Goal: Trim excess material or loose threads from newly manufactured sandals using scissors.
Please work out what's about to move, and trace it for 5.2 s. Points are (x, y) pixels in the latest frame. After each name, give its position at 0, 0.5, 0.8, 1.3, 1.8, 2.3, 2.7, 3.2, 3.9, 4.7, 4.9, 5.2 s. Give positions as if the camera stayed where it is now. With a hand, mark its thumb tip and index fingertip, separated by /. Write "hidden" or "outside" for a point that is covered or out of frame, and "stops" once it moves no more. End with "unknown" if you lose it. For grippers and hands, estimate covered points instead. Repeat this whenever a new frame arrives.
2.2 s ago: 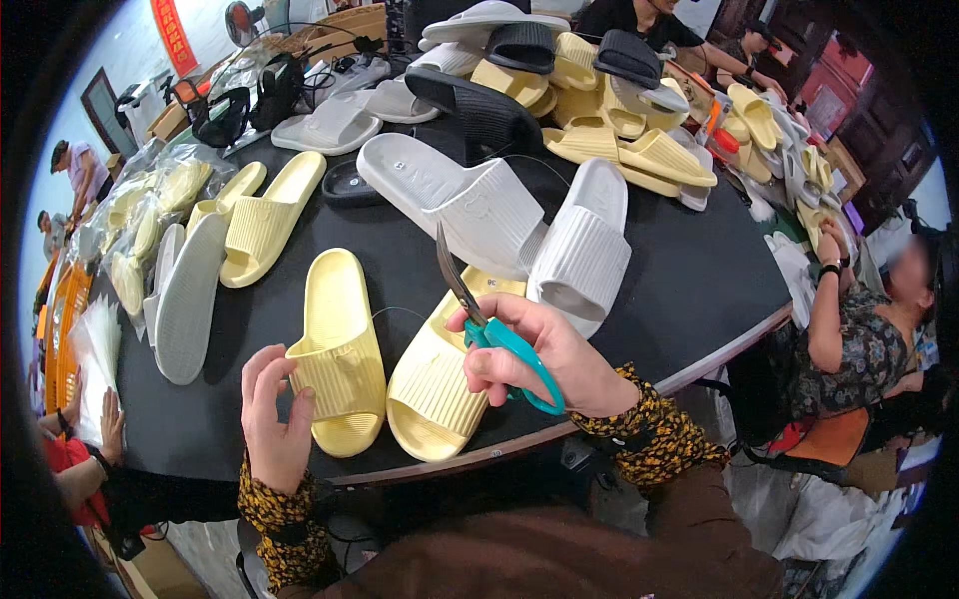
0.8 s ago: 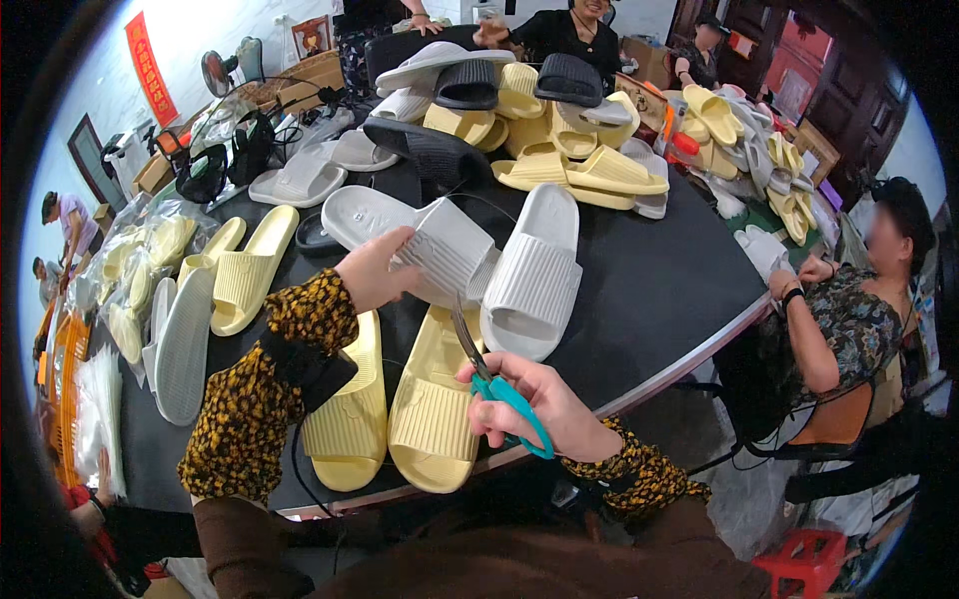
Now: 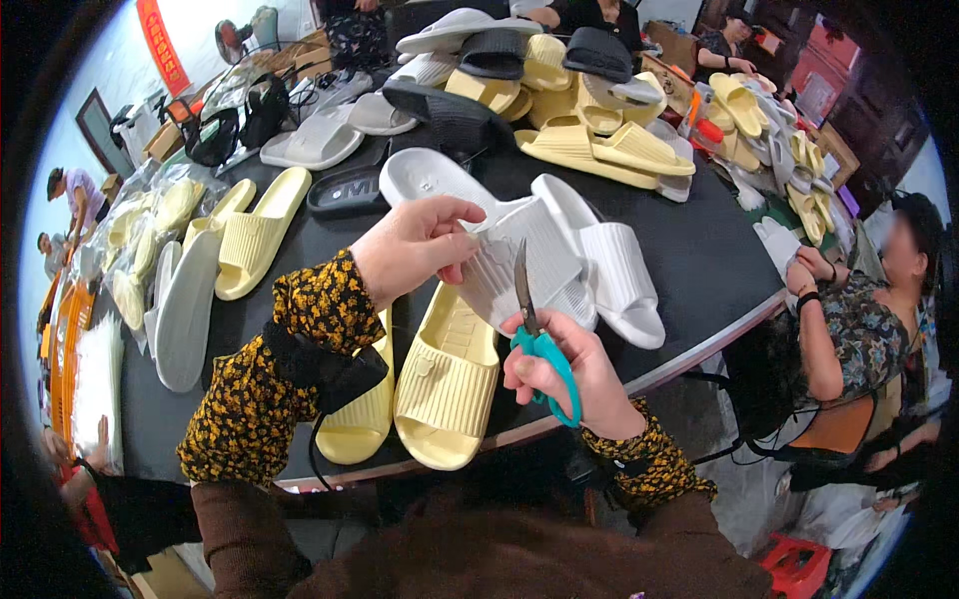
teal-handled scissors: (535, 341) (633, 295) (684, 286) (689, 290) (612, 267) (571, 287) (591, 285) (570, 296) (458, 199) (504, 193) (522, 195) (507, 192)
yellow ribbed sandal: (357, 407) (357, 407) (357, 407) (357, 407) (357, 407) (373, 356) (378, 369) (397, 298) (375, 209) (394, 170) (385, 169) (385, 166)
yellow ribbed sandal: (448, 377) (448, 377) (448, 377) (448, 377) (448, 377) (458, 370) (465, 353) (328, 191) (277, 153) (387, 194) (410, 207) (401, 217)
light grey ribbed sandal: (487, 240) (579, 230) (637, 192) stops
light grey ribbed sandal: (607, 262) (663, 227) (680, 211) (655, 231) (624, 226) stops
left hand: (474, 243)/(481, 223) (571, 245)/(574, 222) (653, 221)/(651, 192) (636, 251)/(640, 222) (361, 338)/(366, 311) (437, 380)/(455, 312) (444, 387)/(442, 355) (338, 263)/(351, 234) (317, 206)/(324, 178) (409, 252)/(407, 219) (415, 267)/(430, 240) (399, 272)/(419, 243)
right hand: (519, 361)/(507, 325) (620, 298)/(609, 278) (675, 287)/(668, 267) (682, 294)/(673, 271) (600, 272)/(586, 241) (544, 306)/(541, 272) (567, 302)/(563, 270) (546, 316)/(540, 275) (440, 223)/(455, 164) (493, 181)/(481, 185) (519, 164)/(488, 179) (495, 198)/(478, 190)

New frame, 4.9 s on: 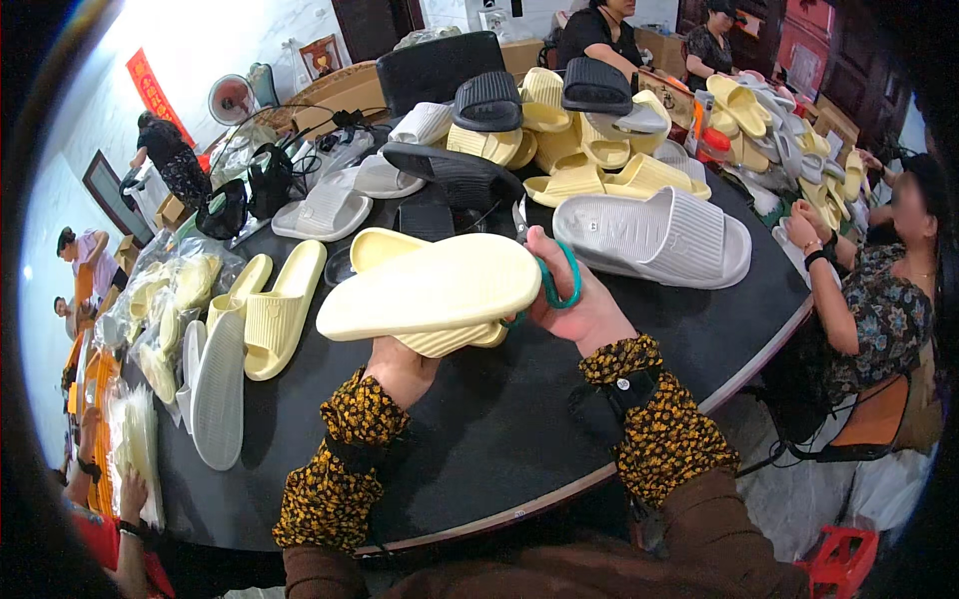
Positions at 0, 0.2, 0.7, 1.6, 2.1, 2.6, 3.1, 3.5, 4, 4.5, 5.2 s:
teal-handled scissors: (539, 261) (524, 258) (489, 295) (526, 259) (516, 262) (504, 267) (532, 264) (491, 316) (492, 298) (495, 289) (505, 279)
yellow ribbed sandal: (397, 255) (397, 253) (414, 276) (414, 276) (426, 307) (427, 293) (328, 260) (319, 264) (359, 251) (392, 249) (396, 251)
yellow ribbed sandal: (429, 289) (420, 299) (429, 362) (460, 443) (401, 381) (439, 367) (406, 296) (393, 303) (412, 316) (421, 336) (417, 341)
left hand: (442, 340)/(453, 311) (427, 346)/(442, 316) (318, 374)/(328, 373) (463, 430)/(450, 392) (390, 365)/(378, 322) (419, 335)/(430, 302) (376, 292)/(364, 249) (369, 296)/(351, 245) (387, 303)/(375, 254) (399, 293)/(414, 273) (417, 305)/(430, 288)
right hand: (532, 229)/(503, 247) (512, 268)/(494, 259) (481, 339)/(466, 271) (510, 259)/(503, 253) (504, 261)/(499, 257) (493, 275)/(488, 263) (512, 285)/(515, 254) (480, 335)/(480, 292) (482, 316)/(490, 278) (489, 305)/(498, 264) (494, 296)/(506, 261)

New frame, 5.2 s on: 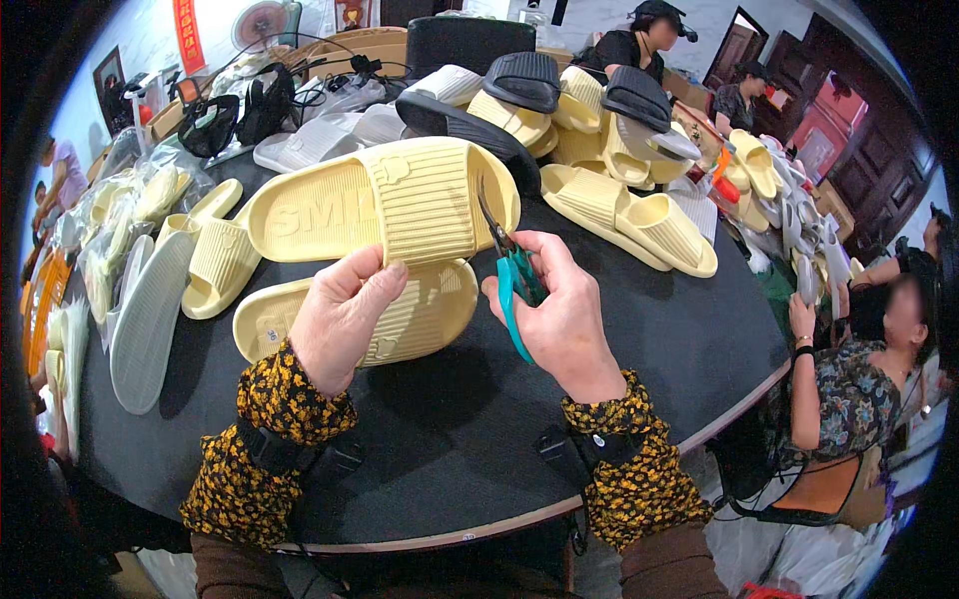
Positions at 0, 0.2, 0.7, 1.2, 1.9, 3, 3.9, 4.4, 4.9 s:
teal-handled scissors: (508, 264) (512, 266) (551, 243) (530, 241) (557, 252) (540, 265) (529, 262) (531, 272) (509, 273)
yellow ribbed sandal: (387, 202) (390, 203) (406, 212) (424, 256) (424, 289) stops
yellow ribbed sandal: (382, 314) (384, 317) (387, 325) (393, 360) (423, 378) stops
left hand: (399, 268)/(418, 253) (405, 278)/(420, 261) (373, 250)/(395, 230) (401, 292)/(420, 270) (239, 476)/(316, 356) (303, 484)/(315, 482) (374, 583)/outside unknown
right hand: (492, 280)/(514, 244) (491, 282)/(514, 249) (520, 244)/(537, 227) (511, 245)/(524, 223) (532, 253)/(545, 237) (518, 267)/(527, 248) (509, 269)/(517, 250) (505, 279)/(512, 257) (486, 285)/(498, 259)

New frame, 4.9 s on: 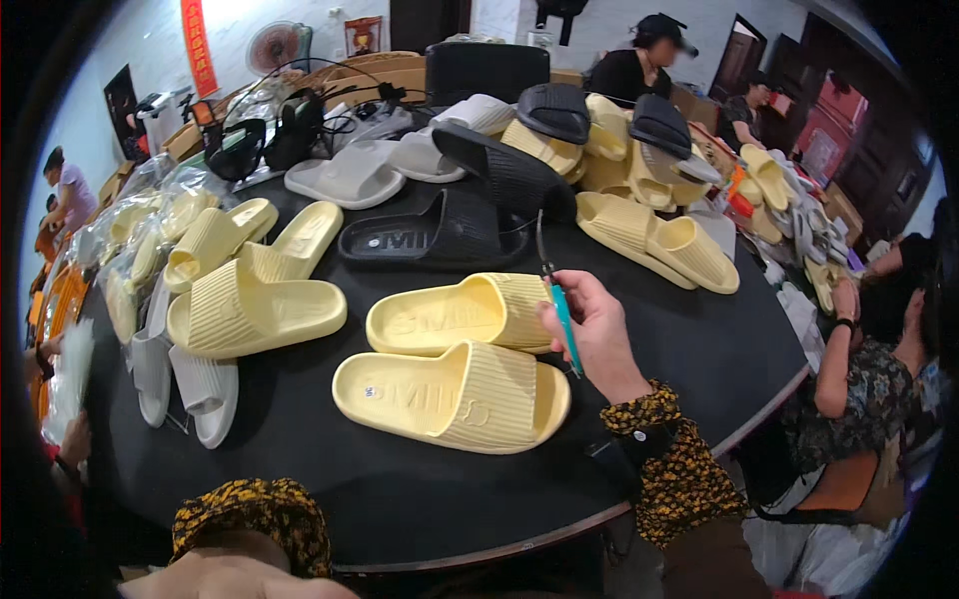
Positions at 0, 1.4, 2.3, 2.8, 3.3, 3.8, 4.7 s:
teal-handled scissors: (557, 297) (515, 276) (495, 290) (526, 261) (531, 268) (537, 295) hidden
yellow ribbed sandal: (462, 314) (462, 314) (462, 314) (461, 252) (430, 210) (485, 249) (577, 247)
yellow ribbed sandal: (450, 397) (450, 397) (450, 397) (450, 305) (413, 291) (441, 356) (503, 353)
right hand: (538, 308)/(546, 284) (515, 286)/(533, 265) (507, 302)/(512, 283) (522, 267)/(536, 252) (524, 271)/(537, 257) (531, 282)/(534, 270) (520, 292)/(522, 275)

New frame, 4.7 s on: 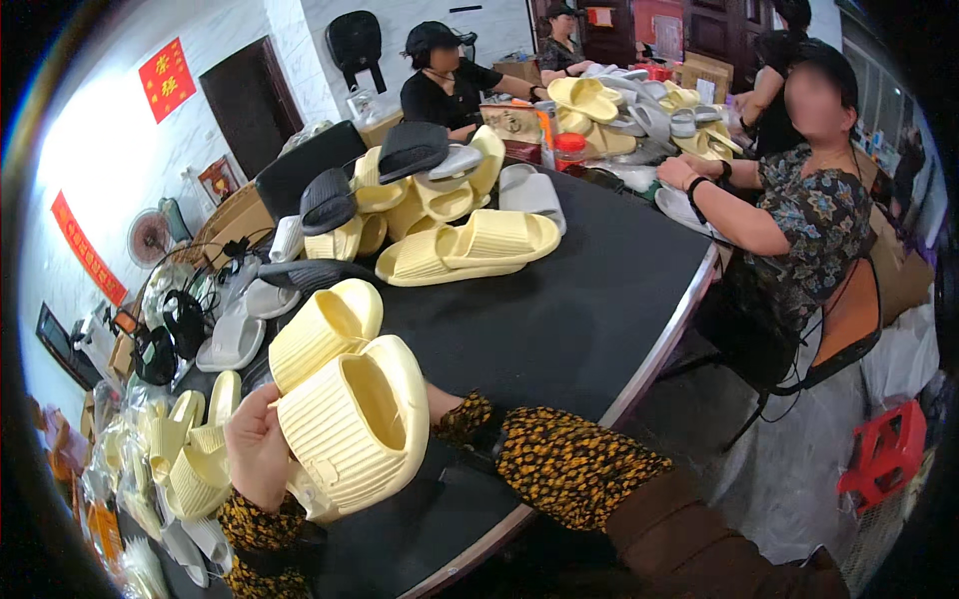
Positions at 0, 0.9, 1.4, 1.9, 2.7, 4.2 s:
teal-handled scissors: hidden (360, 373) (372, 370) (366, 378) (370, 378) (370, 346)
yellow ribbed sandal: (322, 338) (522, 206) stops
yellow ribbed sandal: (348, 431) (549, 280) stops
yellow ribbed sandal: hidden (205, 478) (205, 478) (205, 478) (205, 478) (271, 402)
yellow ribbed sandal: hidden (165, 443) (165, 443) (165, 443) (165, 443) (193, 453)
left hand: (288, 396)/(295, 378) (684, 440)/(694, 430) outside outside outside (220, 433)/(222, 405)
right hand: (356, 372)/(358, 355) (347, 388)/(355, 372) (358, 387)/(365, 372) (354, 391)/(362, 375) (357, 395)/(365, 376) (351, 357)/(360, 341)

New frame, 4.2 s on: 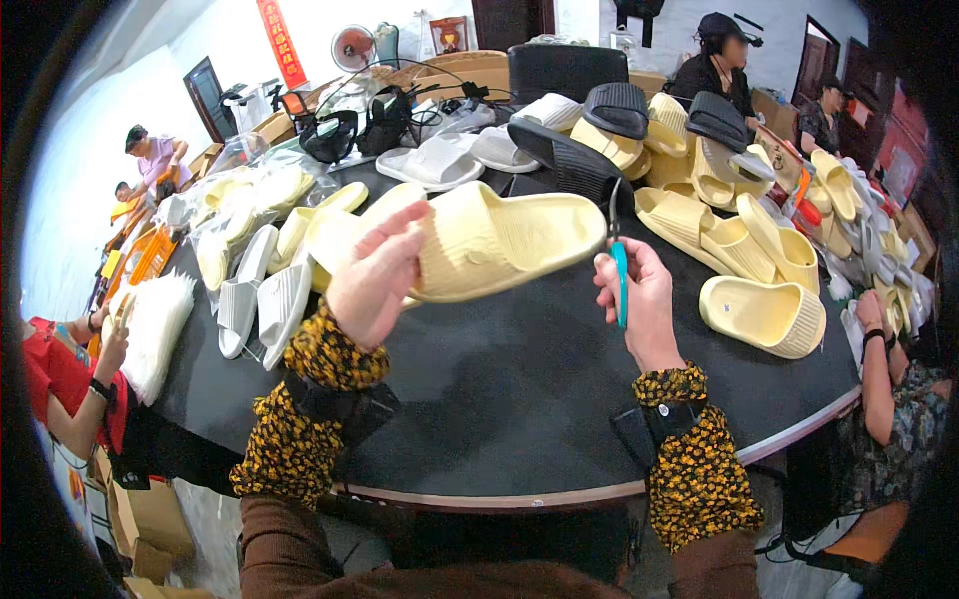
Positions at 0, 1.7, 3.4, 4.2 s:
teal-handled scissors: (619, 258) (579, 239) (519, 331) (516, 320)
yellow ribbed sandal: (487, 240) hidden (441, 347) (441, 347)
yellow ribbed sandal: (360, 232) hidden (552, 319) (552, 319)
right hand: (600, 255)/(606, 247) (571, 239)/(588, 230) (529, 353)/(500, 341) (518, 328)/(504, 331)

